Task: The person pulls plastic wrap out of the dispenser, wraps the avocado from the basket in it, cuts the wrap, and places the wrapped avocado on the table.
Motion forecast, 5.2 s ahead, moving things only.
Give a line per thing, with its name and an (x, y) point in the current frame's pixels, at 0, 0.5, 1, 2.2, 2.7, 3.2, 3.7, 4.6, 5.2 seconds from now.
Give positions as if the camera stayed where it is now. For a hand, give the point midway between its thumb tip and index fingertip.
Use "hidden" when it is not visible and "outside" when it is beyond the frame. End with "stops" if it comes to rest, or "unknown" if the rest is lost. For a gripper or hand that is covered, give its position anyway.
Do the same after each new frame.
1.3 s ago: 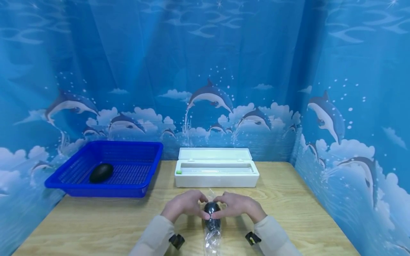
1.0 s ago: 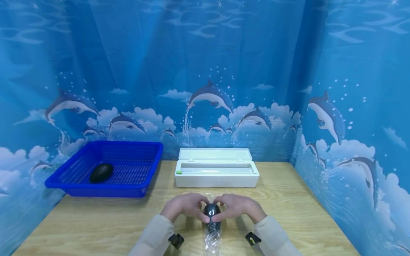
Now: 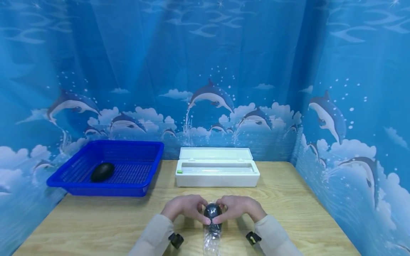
avocado in plastic wrap: (213, 215) (212, 215) (211, 215) (211, 200) (211, 196) (211, 195) (212, 193) (211, 196) (211, 190)
left hand: (209, 218) (207, 219) (207, 218) (208, 201) (207, 199) (207, 196) (209, 192) (210, 199) (210, 192)
right hand: (214, 218) (213, 218) (213, 218) (211, 197) (211, 193) (210, 192) (210, 189) (210, 197) (213, 189)

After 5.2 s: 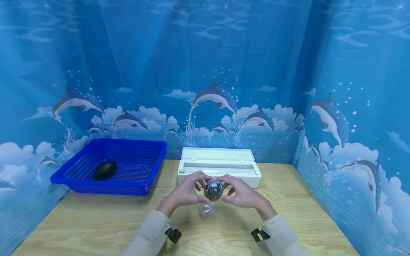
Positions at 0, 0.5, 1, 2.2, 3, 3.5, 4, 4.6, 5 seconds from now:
avocado in plastic wrap: (213, 190) (217, 193) (216, 201) (214, 210) stops
right hand: (215, 189) (218, 184) (216, 190) (216, 201) (213, 198) (214, 200) (213, 200) (214, 202) (215, 204)

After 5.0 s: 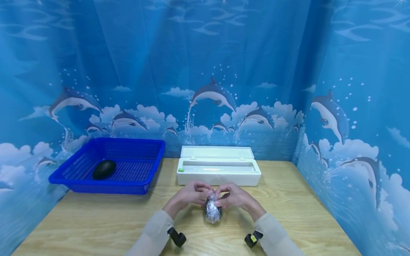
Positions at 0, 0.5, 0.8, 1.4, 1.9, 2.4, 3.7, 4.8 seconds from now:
avocado in plastic wrap: (213, 209) (213, 209) (213, 210) (214, 210) (213, 210) (213, 210) (212, 193) (213, 192)
left hand: (212, 192) (212, 198) (210, 199) (213, 202) (211, 204) (211, 203) (210, 184) (211, 186)
right hand: (215, 202) (214, 197) (214, 198) (214, 198) (213, 202) (213, 203) (211, 194) (214, 185)

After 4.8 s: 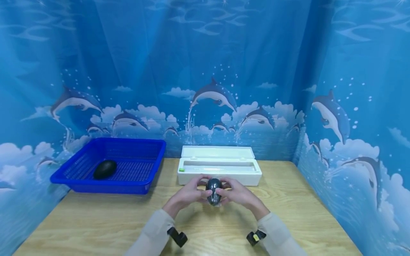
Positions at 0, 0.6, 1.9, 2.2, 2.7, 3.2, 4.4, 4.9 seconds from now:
avocado in plastic wrap: (214, 192) (214, 193) (218, 192) (221, 190) (239, 188) (264, 190) (302, 199) (303, 200)
left hand: (211, 186) (212, 188) (215, 186) (218, 184) (236, 182) (260, 185) (298, 197) (301, 200)
right hand: (215, 185) (215, 187) (219, 186) (223, 184) (240, 183) (265, 184) (304, 191) (302, 191)

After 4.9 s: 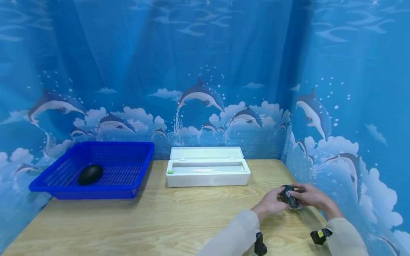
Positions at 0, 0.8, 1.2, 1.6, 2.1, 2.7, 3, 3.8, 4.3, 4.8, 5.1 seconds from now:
left hand: (288, 197) (286, 199) (285, 198) (285, 199) (288, 203) (284, 201) (282, 200) (258, 186) (223, 169) (201, 161) (191, 160)
right hand: (290, 188) (289, 189) (290, 187) (289, 187) (293, 189) (290, 187) (290, 185) (276, 172) (252, 169) (244, 166) (241, 167)

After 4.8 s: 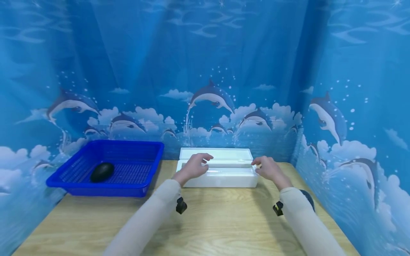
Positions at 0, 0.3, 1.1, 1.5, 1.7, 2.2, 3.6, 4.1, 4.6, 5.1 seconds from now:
clear plastic wrap sheet: (218, 171) (218, 171) (217, 169) (219, 168) (220, 167) (221, 166) (223, 164) (220, 163) (221, 161) (221, 159)
left hand: (210, 162) (201, 160) (197, 163) (200, 168) (199, 169) (195, 169) (193, 164) (189, 164) (188, 158) (187, 151)
right hand: (253, 168) (250, 169) (248, 164) (248, 160) (249, 160) (250, 157) (250, 157) (251, 156) (253, 153) (255, 150)

